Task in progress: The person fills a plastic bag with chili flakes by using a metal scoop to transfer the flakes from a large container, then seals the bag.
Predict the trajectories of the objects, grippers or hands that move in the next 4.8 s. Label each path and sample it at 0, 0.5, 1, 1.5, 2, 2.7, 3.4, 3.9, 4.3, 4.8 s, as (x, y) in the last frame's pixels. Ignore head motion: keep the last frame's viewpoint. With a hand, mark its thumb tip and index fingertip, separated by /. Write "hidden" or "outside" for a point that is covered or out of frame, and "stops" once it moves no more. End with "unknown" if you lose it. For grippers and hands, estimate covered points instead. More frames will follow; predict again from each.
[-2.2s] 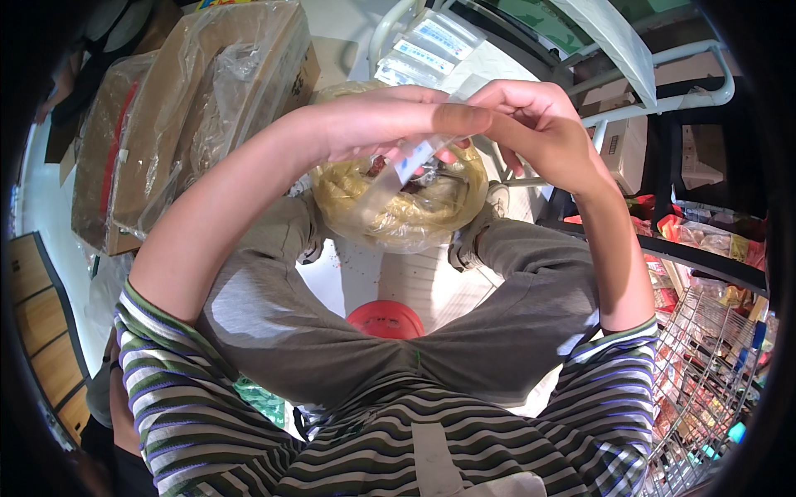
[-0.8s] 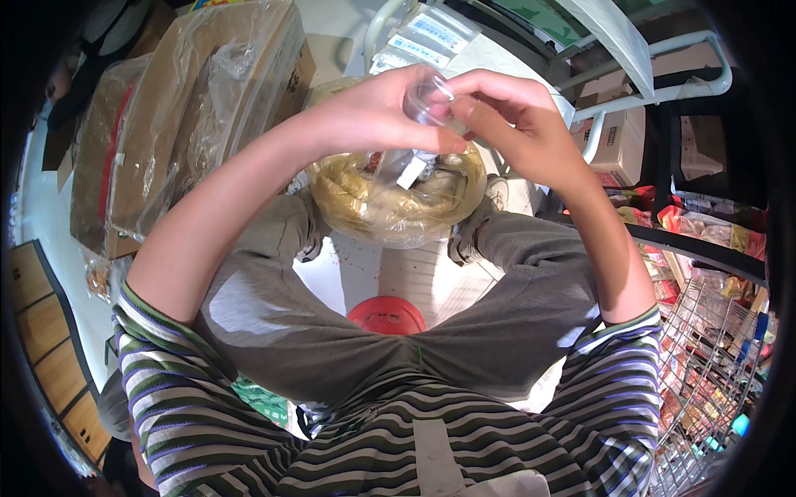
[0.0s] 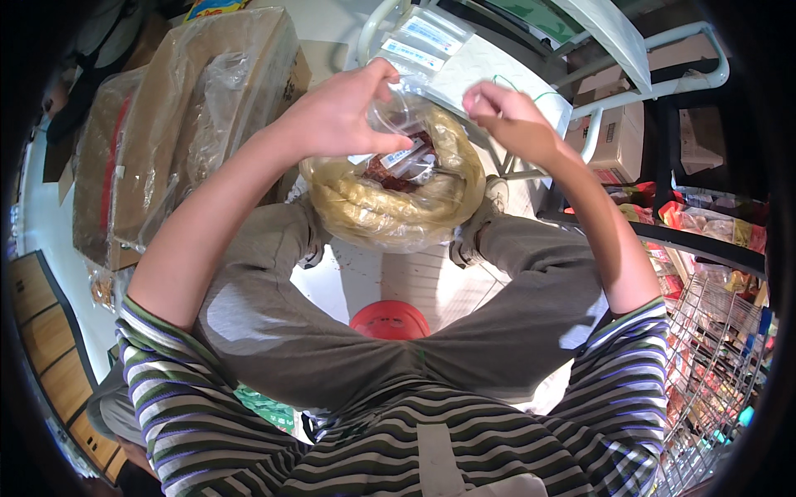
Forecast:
clear zip bag with label: (391, 124) (338, 142) (328, 142) (327, 125) (326, 121) (331, 107) (331, 117) (340, 119) (340, 117) (348, 127)
clear zip bag with label: (405, 159) (405, 159) (405, 159) (399, 147) (380, 149) (385, 150) (434, 111) (456, 30) (423, 42) (423, 42)
left hand: (401, 146)/(393, 82) (342, 170)/(334, 112) (329, 174)/(317, 115) (325, 154)/(317, 97) (324, 152)/(313, 99) (338, 128)/(326, 79) (330, 138)/(320, 89) (335, 144)/(328, 86) (341, 144)/(331, 90) (343, 160)/(333, 100)
right hand: (468, 110)/(469, 112) (408, 170)/(409, 164) (387, 146)/(381, 125) (394, 138)/(391, 135) (385, 146)/(379, 141) (425, 148)/(422, 150) (452, 102)/(455, 105) (501, 42)/(493, 39) (431, 78)/(428, 78) (410, 158)/(413, 158)

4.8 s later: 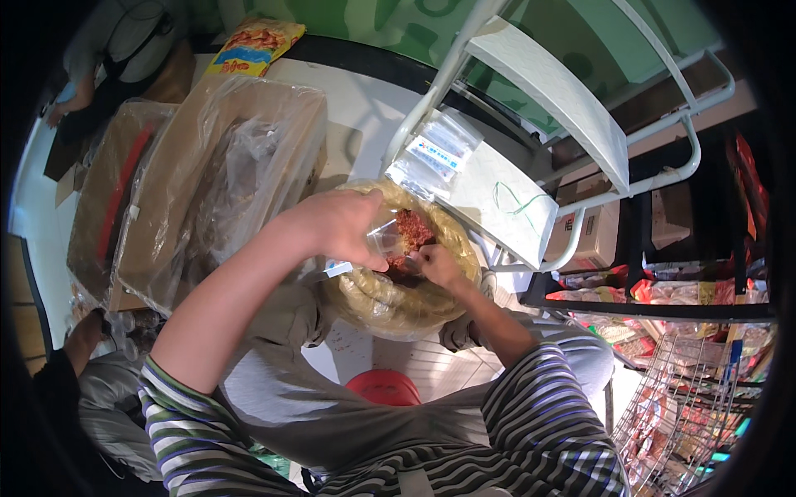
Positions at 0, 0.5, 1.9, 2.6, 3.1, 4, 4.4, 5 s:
clear zip bag with label: (383, 236) (377, 241) (354, 266) (397, 250) (418, 258) (421, 242) (422, 251) (415, 267)
metal scoop: (412, 263) (423, 264) (403, 255) (464, 264) (474, 275) (524, 231) (570, 229) (666, 234)
left hand: (379, 268)/(368, 206) (374, 274)/(371, 211) (342, 289)/(353, 239) (386, 278)/(390, 228) (418, 281)/(431, 226) (428, 266)/(430, 210) (427, 278)/(430, 219) (402, 293)/(439, 233)
right hand: (414, 255)/(414, 254) (438, 280)/(437, 270) (419, 275)/(417, 270) (489, 289)/(488, 279) (502, 292)/(499, 278) (525, 251)/(514, 233) (521, 250)/(514, 235) (536, 199)/(532, 198)

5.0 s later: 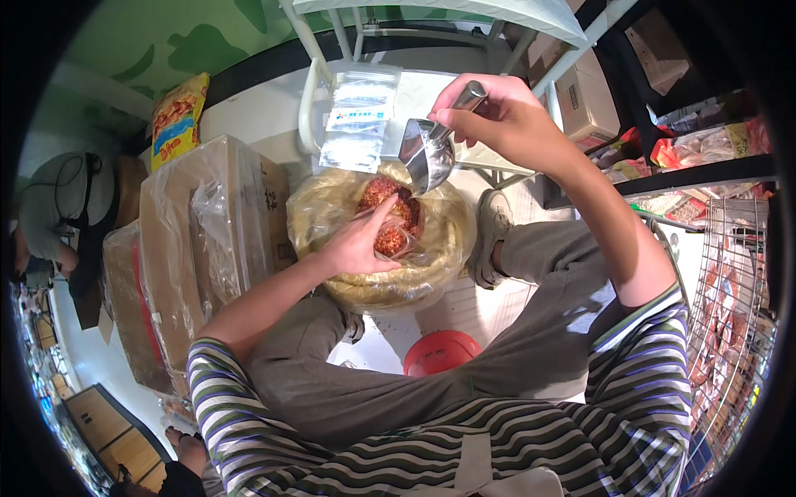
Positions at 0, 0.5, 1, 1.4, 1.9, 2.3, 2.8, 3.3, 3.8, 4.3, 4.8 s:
clear zip bag with label: (392, 237) (380, 219) (359, 209) (351, 220) (354, 196) (350, 200) (371, 212) (371, 215) (389, 210) (391, 212) (372, 209)
metal scoop: (429, 152) (429, 177) (404, 216) (412, 216) (414, 215) (415, 215) (418, 214) (446, 200) (435, 199) (410, 191) (424, 168)
left hand: (394, 267)/(397, 192) (395, 235)/(386, 203) (376, 191)/(352, 161) (364, 201)/(344, 166) (372, 207)/(353, 175) (367, 213)/(350, 176) (384, 228)/(363, 177) (380, 240)/(362, 197) (401, 231)/(380, 184) (407, 232)/(379, 185) (393, 236)/(370, 192)
right hand: (439, 118)/(438, 118) (433, 165)/(434, 159) (421, 202)/(419, 197) (428, 222)/(428, 216) (395, 230)/(401, 224) (376, 233)/(374, 228) (443, 218)/(446, 209) (489, 213)/(491, 203) (488, 206)/(487, 190) (448, 166)/(444, 158) (424, 120)/(413, 123)

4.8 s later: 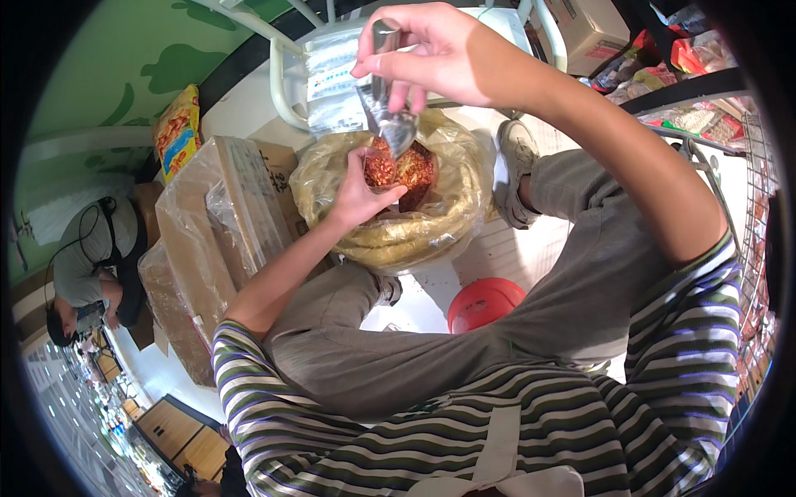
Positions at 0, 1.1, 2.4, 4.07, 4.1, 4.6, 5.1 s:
clear zip bag with label: (379, 168) (363, 157) (341, 176) (336, 145) (336, 144) (329, 151) (312, 154)
metal scoop: (391, 114) (388, 144) (411, 90) (385, 124) (384, 134) (387, 170) (395, 201)
left hand: (407, 191)/(374, 151) (370, 200)/(365, 173) (281, 185)/(282, 185) (303, 171)/(303, 164) (303, 169)/(304, 162) (306, 171)/(303, 167) (290, 176)/(289, 181)
right hand: (370, 63)/(365, 70) (376, 143)/(377, 142) (371, 117)/(372, 107) (386, 151)/(310, 83) (389, 151)/(313, 85) (388, 180)/(289, 127) (367, 157)/(289, 102)

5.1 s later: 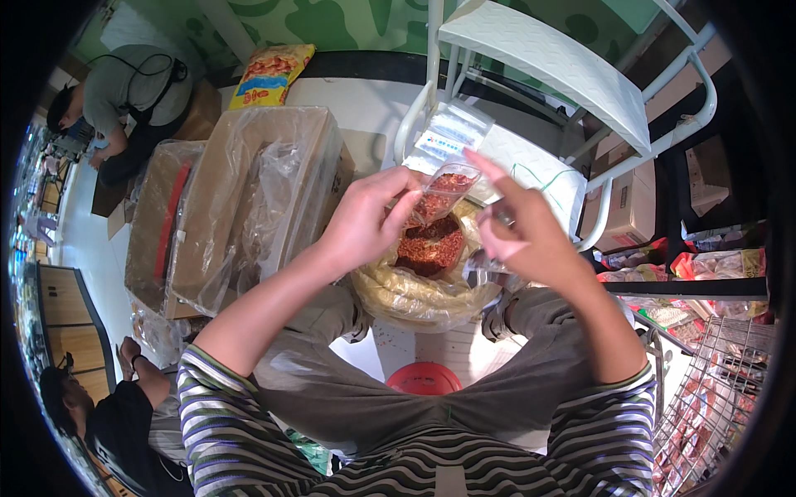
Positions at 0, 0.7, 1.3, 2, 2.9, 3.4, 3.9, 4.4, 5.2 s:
clear zip bag with label: (443, 193) (454, 189) (450, 192) (443, 183) (440, 163) (438, 161) (447, 152) (445, 145) (449, 145)
metal scoop: (488, 261) (493, 250) (502, 259) (478, 254) (499, 263) (498, 252) (502, 248) (492, 238) (497, 241)
left hand: (418, 194)/(410, 195) (416, 189)/(418, 190) (411, 178)/(414, 181) (399, 177)/(402, 174) (388, 177)/(387, 177) (382, 174)/(381, 175) (393, 184)/(390, 191) (388, 178)/(386, 183) (396, 178)/(396, 180)
right hand: (490, 224)/(467, 152) (498, 218)/(491, 135) (506, 181)/(503, 185) (490, 175)/(488, 182) (479, 214)/(488, 216) (478, 209)/(485, 211) (486, 197)/(490, 202) (481, 192)/(485, 198) (484, 191)/(486, 193)

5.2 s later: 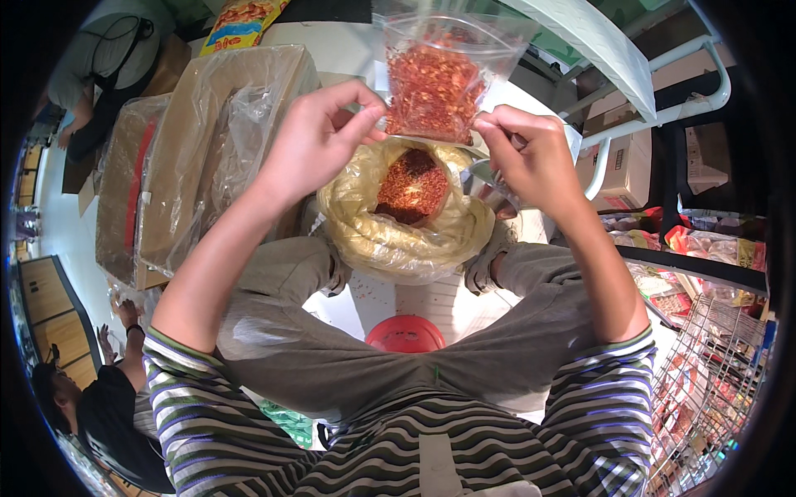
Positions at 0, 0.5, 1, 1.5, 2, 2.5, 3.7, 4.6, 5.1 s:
clear zip bag with label: (440, 77) (440, 79) (435, 75) (440, 79) (438, 75) (429, 89) (439, 96) (433, 115) (430, 119)
left hand: (377, 112)/(377, 115) (376, 112)/(376, 116) (370, 107)/(372, 112) (374, 101)/(377, 99) (372, 98)/(375, 102) (370, 100)/(367, 110) (386, 114)/(385, 117) (387, 118)/(382, 120) (375, 113)/(377, 108)
right hand: (479, 130)/(481, 133) (475, 129)/(476, 136) (479, 124)/(478, 127) (471, 132)/(474, 138) (490, 117)/(489, 124) (482, 124)/(490, 140) (488, 127)/(485, 108) (491, 124)/(483, 130) (488, 121)/(484, 128)

